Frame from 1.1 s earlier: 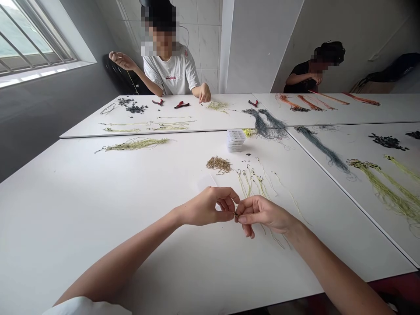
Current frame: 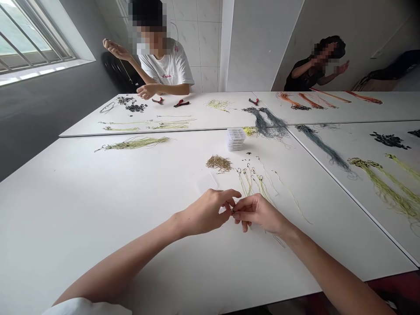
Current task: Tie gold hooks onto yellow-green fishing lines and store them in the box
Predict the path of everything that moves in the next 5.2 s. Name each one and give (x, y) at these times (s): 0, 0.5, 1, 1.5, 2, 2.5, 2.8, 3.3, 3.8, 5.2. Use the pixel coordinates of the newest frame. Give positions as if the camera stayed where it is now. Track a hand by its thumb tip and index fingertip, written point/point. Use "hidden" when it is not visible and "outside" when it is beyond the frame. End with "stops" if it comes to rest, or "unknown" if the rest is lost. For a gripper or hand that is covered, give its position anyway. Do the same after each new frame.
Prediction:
yellow-green fishing line with gold hook: (233, 211) (235, 204) (236, 207) (236, 207) (236, 206) (238, 204) (238, 205) (238, 204) (238, 202) (243, 191)
left hand: (230, 211)/(244, 202) (235, 204)/(236, 200) (236, 205)/(237, 208) (236, 204)/(238, 209) (237, 202)/(236, 210) (239, 199)/(238, 206) (238, 200)/(239, 208) (239, 200)/(241, 206) (238, 202)/(240, 207) (238, 194)/(244, 194)
right hand: (233, 215)/(232, 218) (238, 208)/(234, 210) (238, 211)/(236, 214) (237, 213)/(236, 215) (237, 212)/(235, 214) (240, 209)/(237, 210) (239, 210)/(237, 210) (240, 208)/(239, 210) (240, 208)/(238, 209) (244, 196)/(245, 197)

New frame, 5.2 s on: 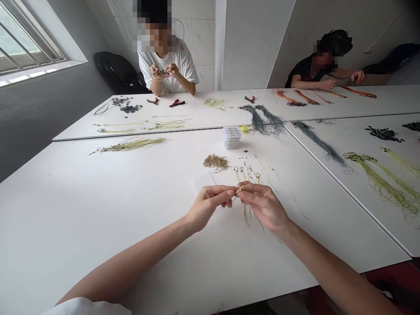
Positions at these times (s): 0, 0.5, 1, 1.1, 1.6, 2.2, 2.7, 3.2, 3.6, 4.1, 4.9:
yellow-green fishing line with gold hook: (239, 190) (241, 190) (240, 190) (240, 191) (240, 191) (249, 184) (236, 193) (236, 194) (238, 194) (239, 194) (234, 196)
left hand: (235, 193)/(241, 193) (239, 198)/(245, 205) (237, 196)/(242, 207) (238, 197)/(242, 208) (238, 198)/(242, 209) (240, 204)/(240, 212) (234, 191)/(233, 198) (227, 182)/(229, 192) (228, 189)/(228, 198) (223, 182)/(226, 194) (230, 195)/(235, 197)
right hand: (240, 194)/(242, 195) (240, 193)/(240, 196) (241, 195)/(238, 197) (241, 196)/(237, 198) (241, 194)/(239, 198) (253, 181)/(252, 184) (238, 197)/(237, 200) (239, 197)/(236, 200) (241, 193)/(239, 196) (240, 194)/(238, 197) (236, 200)/(237, 205)

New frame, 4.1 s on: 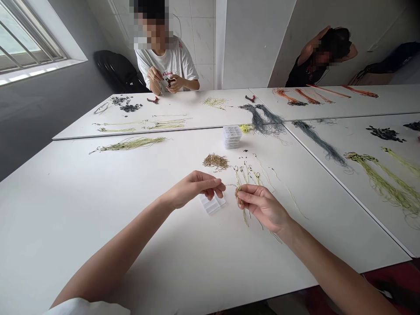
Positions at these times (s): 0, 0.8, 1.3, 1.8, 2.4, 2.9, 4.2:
left hand: (222, 182)/(225, 194) (229, 195)/(234, 197) (233, 192)/(234, 200) (235, 191)/(240, 200) stops

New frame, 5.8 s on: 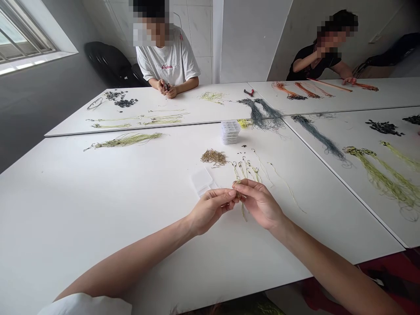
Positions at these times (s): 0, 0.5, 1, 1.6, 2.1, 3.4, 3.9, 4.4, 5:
left hand: (235, 192)/(238, 203) (234, 191)/(236, 200) (235, 193)/(238, 190) (233, 189)/(238, 196) (234, 191)/(235, 204) (234, 191)/(236, 191) (232, 190)/(233, 194) (231, 191)/(231, 189) (229, 190)/(231, 195)
right hand: (238, 186)/(238, 189) (239, 186)/(240, 190) (238, 185)/(240, 188) (239, 185)/(238, 190) (238, 186)/(238, 191) (238, 188)/(237, 191) (235, 194)/(234, 198) stops

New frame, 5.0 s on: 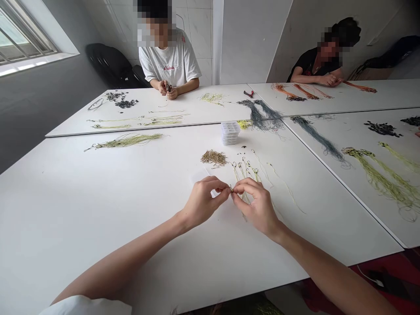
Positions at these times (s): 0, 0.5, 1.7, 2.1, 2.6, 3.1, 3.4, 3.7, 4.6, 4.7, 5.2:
yellow-green fishing line with gold hook: (232, 191) (231, 193) (230, 196) (229, 198) (228, 199) (229, 199) (228, 201) (228, 205) (226, 203) (226, 199) (229, 198)
left hand: (229, 190)/(231, 195) (228, 191)/(231, 196) (228, 194)/(231, 202) (227, 197)/(229, 207) (227, 199)/(228, 210) (227, 197)/(229, 208) (225, 196)/(229, 203) (228, 209)/(237, 210) (227, 201)/(230, 209) (225, 199)/(228, 206) (226, 196)/(229, 203)
right hand: (234, 195)/(234, 199) (233, 196)/(234, 200) (231, 199)/(233, 204) (230, 202)/(231, 206) (229, 205)/(230, 209) (229, 206)/(229, 203) (231, 205)/(241, 197) (232, 210)/(244, 200) (230, 206)/(226, 201) (228, 209)/(225, 198) (231, 203)/(227, 203)

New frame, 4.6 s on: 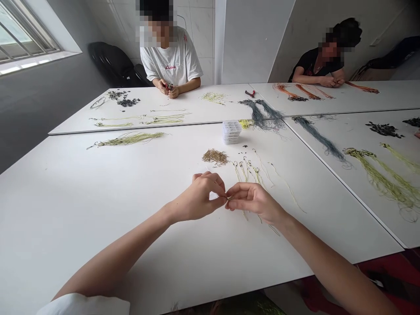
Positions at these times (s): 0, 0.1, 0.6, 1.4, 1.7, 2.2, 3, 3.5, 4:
yellow-green fishing line with gold hook: (227, 200) (227, 197) (230, 195) (226, 197) (226, 199) (226, 193) (227, 194) (227, 192) (213, 195)
left hand: (227, 199)/(230, 206) (226, 197)/(229, 204) (226, 194)/(229, 201) (223, 197)/(228, 206) (223, 198)/(228, 207) (224, 192)/(227, 199) (225, 193)/(228, 202) (224, 191)/(228, 197) (212, 193)/(214, 199)
right hand: (230, 204)/(227, 199) (229, 206)/(226, 196) (231, 200)/(227, 200) (229, 199)/(226, 197) (229, 202)/(226, 207) (230, 195)/(226, 196) (229, 196)/(223, 199) (229, 196)/(227, 198) (217, 196)/(217, 203)

